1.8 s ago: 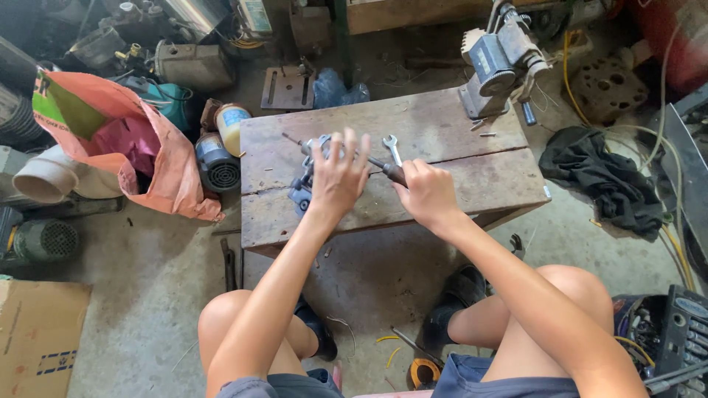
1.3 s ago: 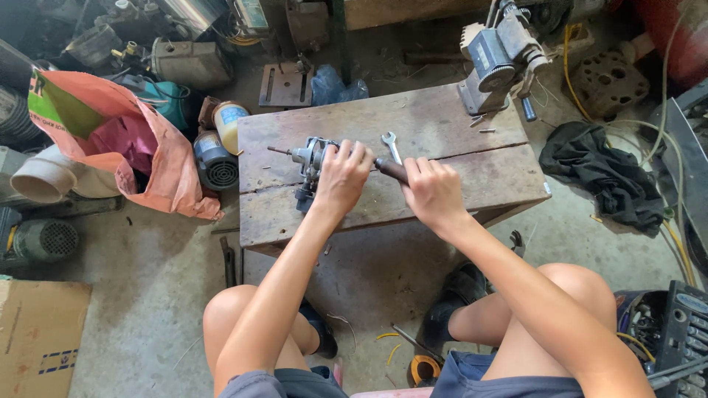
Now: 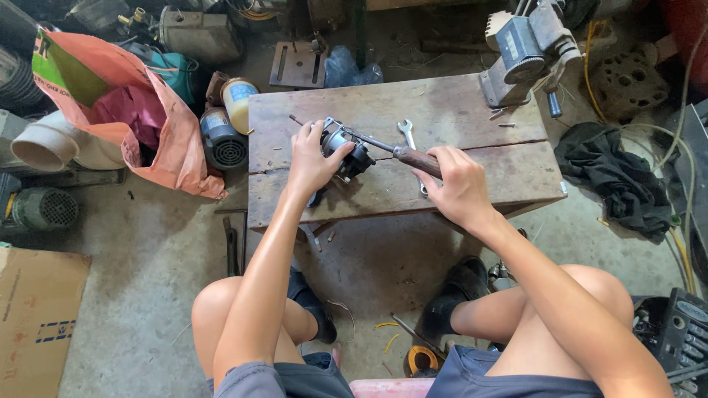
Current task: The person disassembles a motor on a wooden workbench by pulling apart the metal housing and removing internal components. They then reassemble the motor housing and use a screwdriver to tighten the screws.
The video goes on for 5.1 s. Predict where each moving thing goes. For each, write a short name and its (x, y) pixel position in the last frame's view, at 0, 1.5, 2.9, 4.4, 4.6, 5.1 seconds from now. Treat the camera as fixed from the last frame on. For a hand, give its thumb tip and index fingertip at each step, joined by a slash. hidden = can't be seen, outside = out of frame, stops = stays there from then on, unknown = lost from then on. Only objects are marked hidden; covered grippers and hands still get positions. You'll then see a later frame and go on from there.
screwdriver with brown wooden handle: (402, 154) (398, 149) (397, 160) (398, 165) (394, 165) (399, 173)
right hand: (417, 172)/(430, 157) (422, 168)/(429, 149) (409, 161)/(418, 176) (417, 181)/(416, 173) (415, 180)/(412, 169) (406, 177)/(414, 197)

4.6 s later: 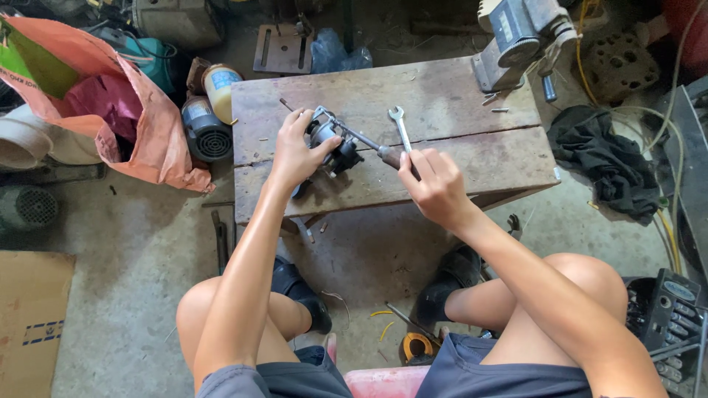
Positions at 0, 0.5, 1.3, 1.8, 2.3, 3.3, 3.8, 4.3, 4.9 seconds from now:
screwdriver with brown wooden handle: (386, 154) (391, 162) (393, 163) (385, 174) (393, 160) (385, 168) (384, 172) (385, 176) (385, 179)
left hand: (338, 139)/(311, 111) (340, 147)/(314, 116) (340, 147)/(318, 118) (343, 149)/(316, 116) (341, 148)/(317, 119) (338, 149)/(315, 121) (340, 149)/(315, 118) (340, 149)/(322, 114) (343, 153)/(326, 113)
right hand: (408, 169)/(405, 158) (399, 166)/(408, 187) (403, 182)/(414, 173) (399, 165)/(391, 195) (401, 173)/(415, 162) (396, 187)/(409, 168) (382, 179)/(399, 184) (379, 189)/(391, 185) (381, 192)/(392, 203)

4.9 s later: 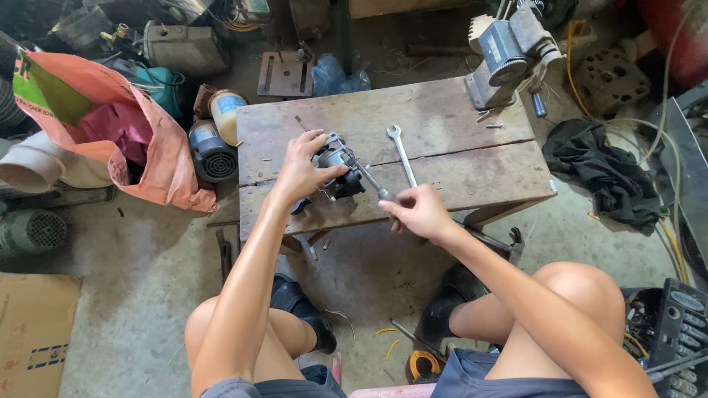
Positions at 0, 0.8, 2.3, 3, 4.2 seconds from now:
small electric motor with metal housing and shaft: (335, 166) (333, 162) (344, 163) (359, 165) (372, 156)
screwdriver with brown wooden handle: (385, 196) (384, 156) (326, 150) (342, 156) (327, 181)
left hand: (344, 172)/(327, 135) (369, 165)/(357, 177) (330, 160)/(322, 147) (344, 167)/(339, 149) (334, 192)/(315, 191)
right hand: (381, 208)/(392, 219) (380, 165)/(376, 176) (360, 193)/(365, 176) (357, 189)/(372, 168) (377, 176)/(385, 129)

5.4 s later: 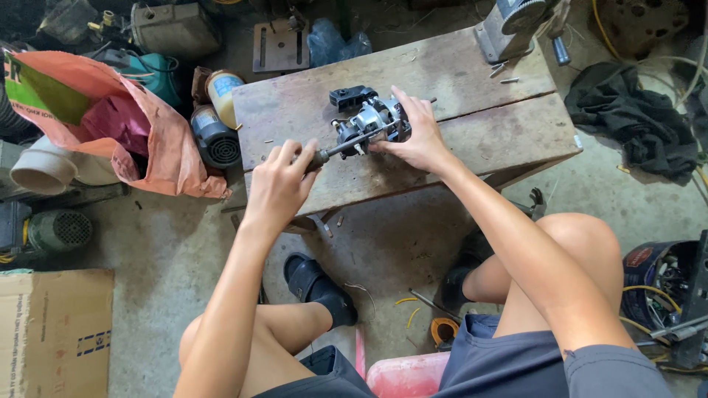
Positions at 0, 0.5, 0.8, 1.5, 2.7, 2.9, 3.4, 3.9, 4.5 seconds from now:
screwdriver with brown wooden handle: (321, 157) (323, 169) (322, 162) (328, 166) (327, 154) (332, 154) (339, 159) (333, 152) (336, 160)
left hand: (318, 172)/(315, 143) (322, 183)/(314, 176) (322, 176)/(310, 156) (314, 165)/(322, 190) (303, 154)/(310, 173) (315, 163)/(315, 174) (330, 174)/(332, 171) (320, 150)/(306, 151) (328, 169)/(318, 161)

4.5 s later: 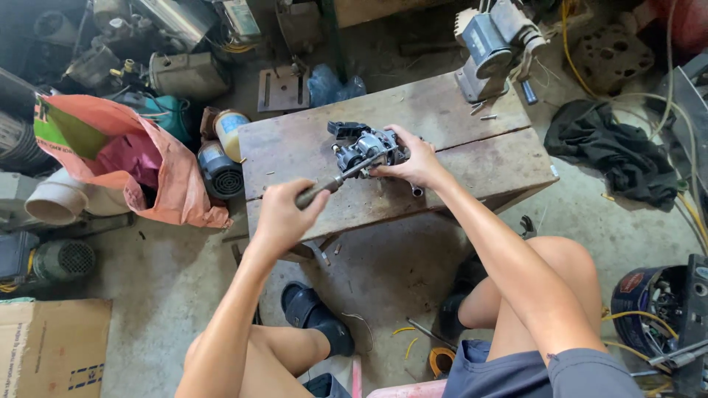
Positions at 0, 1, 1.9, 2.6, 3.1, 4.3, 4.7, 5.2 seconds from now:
small electric motor with metal housing and shaft: (370, 150) (370, 148) (369, 150) (367, 149) (369, 147) (367, 154) (358, 162) (358, 162)
screwdriver with brown wooden handle: (333, 185) (331, 183) (335, 181) (327, 178) (341, 181) (375, 132) (437, 131) (431, 156)
left hand: (326, 192)/(317, 185) (314, 182)/(321, 201) (317, 196)/(321, 182) (308, 178)/(315, 197) (321, 210)/(331, 204) (378, 150)/(369, 138) (433, 165)/(426, 147) (398, 176)/(407, 143)
right hand: (373, 174)/(383, 132) (375, 174)/(385, 126) (375, 174)/(387, 125) (372, 174)/(385, 123) (374, 172)/(386, 122) (374, 182)/(381, 139) (432, 143)/(425, 152) (424, 168)/(438, 173)

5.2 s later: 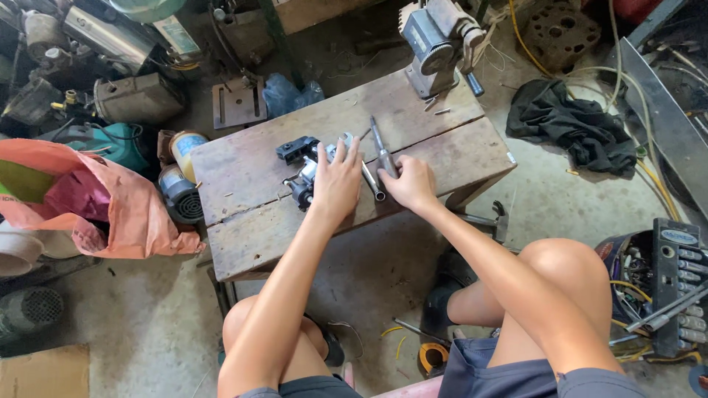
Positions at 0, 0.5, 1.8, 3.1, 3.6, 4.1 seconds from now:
screwdriver with brown wooden handle: (385, 158) (378, 171) stops
small metal screw: (441, 112) (441, 112) hidden (395, 148) (342, 160) (330, 162)
left hand: (353, 184)/(358, 149) (399, 167)/(401, 138) (419, 149)/(419, 129) (389, 156)/(388, 143) (321, 178)/(311, 154) (324, 193)/(295, 172)
right hand: (379, 172)/(395, 175) (413, 143)/(422, 138) (443, 140)/(438, 121) (402, 150)/(399, 140) (343, 170)/(337, 155) (330, 168)/(335, 164)

